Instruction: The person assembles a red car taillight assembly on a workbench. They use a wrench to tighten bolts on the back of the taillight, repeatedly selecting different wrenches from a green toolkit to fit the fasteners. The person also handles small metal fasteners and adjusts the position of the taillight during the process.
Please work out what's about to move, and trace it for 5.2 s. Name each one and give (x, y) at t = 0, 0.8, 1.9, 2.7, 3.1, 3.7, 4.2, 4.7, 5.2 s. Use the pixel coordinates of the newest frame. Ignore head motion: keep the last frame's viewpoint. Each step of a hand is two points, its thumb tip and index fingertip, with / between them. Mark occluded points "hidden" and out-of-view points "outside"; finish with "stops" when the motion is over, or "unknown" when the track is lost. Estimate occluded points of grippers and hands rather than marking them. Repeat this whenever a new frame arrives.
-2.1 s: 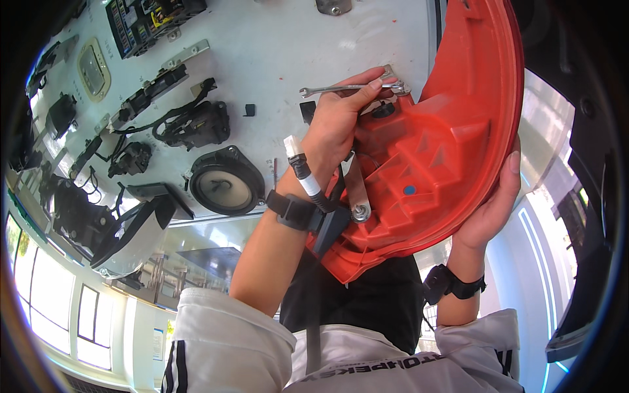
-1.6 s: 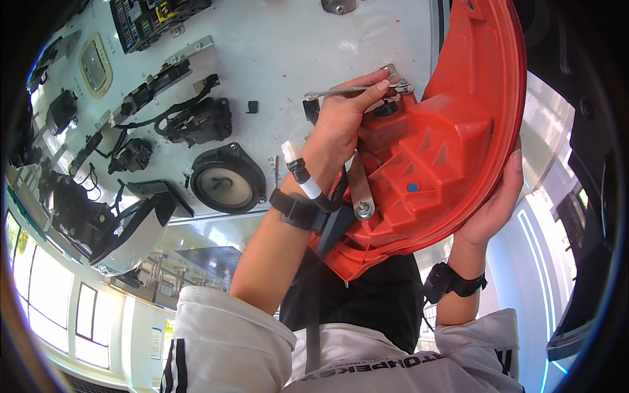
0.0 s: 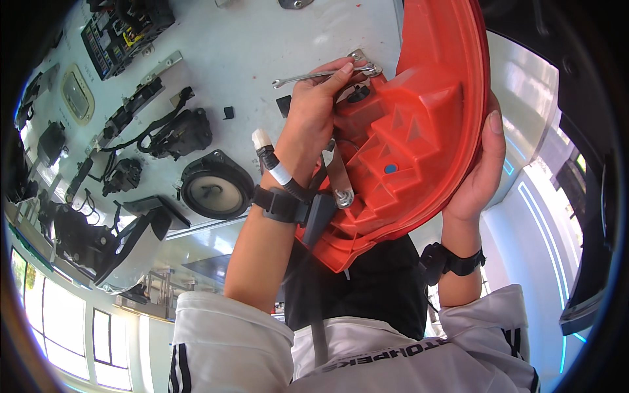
small silver combination wrench: (324, 75) (316, 74) (289, 59) hidden hidden (345, 70) (356, 68) (360, 68) (361, 66)
left hand: (346, 65)/(352, 61) (337, 65)/(347, 59) (309, 45)/(341, 42) (335, 100)/(351, 79) (348, 88)/(349, 72) (335, 76)/(341, 67) (350, 74)/(341, 80) (364, 75)/(367, 65) (365, 69)/(359, 69)
right hand: (501, 113)/(465, 74) (486, 109)/(465, 70) (493, 86)/(454, 55) (475, 81)/(466, 54) (472, 74)/(466, 53) (466, 84)/(460, 58) (467, 107)/(465, 64) (466, 120)/(467, 64) (467, 126)/(470, 63)

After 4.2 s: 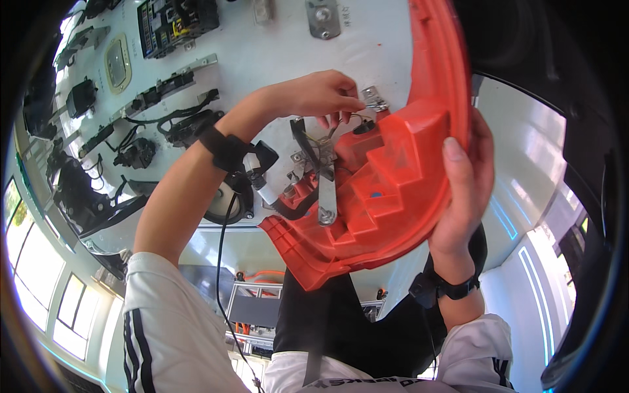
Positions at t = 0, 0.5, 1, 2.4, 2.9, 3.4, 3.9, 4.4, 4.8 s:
left hand: (360, 108)/(352, 113) (372, 111)/(378, 103) (374, 106)/(369, 106) (369, 109)/(375, 104) (373, 106)/(373, 103) (376, 101)/(374, 101) (381, 102)/(369, 100) (374, 100)/(368, 96) (381, 104)/(373, 100)
right hand: (455, 141)/(463, 104) (454, 155)/(466, 105) (454, 159)/(470, 105) (444, 157)/(465, 102) (447, 164)/(461, 104) (446, 165)/(462, 102) (447, 164)/(461, 102) (445, 164)/(461, 102) (445, 159)/(466, 100)

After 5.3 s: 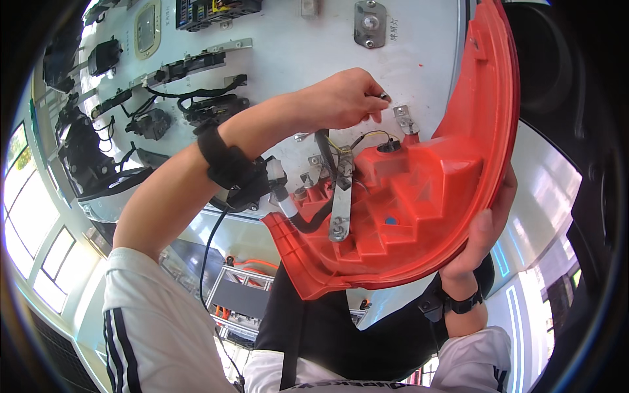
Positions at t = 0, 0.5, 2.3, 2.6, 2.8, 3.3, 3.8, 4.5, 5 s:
small silver combination wrench: (383, 98) (344, 49) (355, 111) (366, 107) (366, 108) (382, 111) (379, 105) (375, 97) (372, 116)
left hand: (388, 106)/(387, 106) (341, 58)/(346, 53) (381, 113)/(391, 114) (383, 113)/(384, 121) (382, 114)/(379, 117) (410, 125)/(401, 128) (387, 125)/(402, 124) (370, 106)/(390, 98) (394, 116)/(402, 114)
right hand: (487, 217)/(492, 145) (497, 152)/(473, 129) unknown

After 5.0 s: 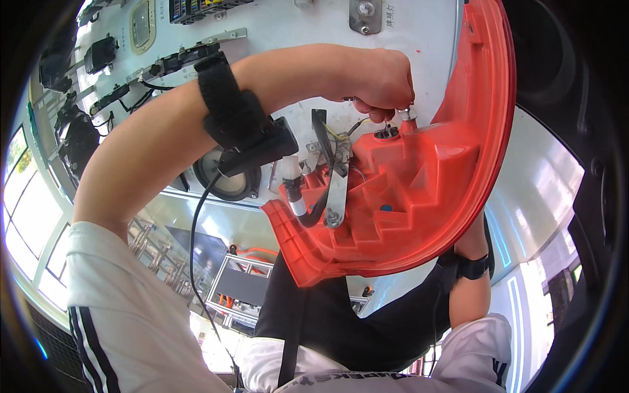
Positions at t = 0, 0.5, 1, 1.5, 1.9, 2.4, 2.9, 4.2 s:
small silver combination wrench: (370, 103) (369, 89) (378, 103) (363, 124) (377, 110) (362, 105) (356, 106) (361, 123)
left hand: (392, 103)/(400, 102) (401, 104)/(399, 116) (399, 104)/(389, 113) (387, 110)/(402, 111) (374, 111)/(405, 102) (390, 100)/(400, 97) (390, 105)/(375, 108) (393, 117)/(404, 112)
right hand: (494, 135)/(468, 113) (493, 136)/(469, 112) (494, 136)/(468, 115) (491, 133)/(467, 112) (494, 133)/(468, 114) (484, 133)/(472, 108) (476, 156)/(491, 113) (492, 140)/(474, 116)

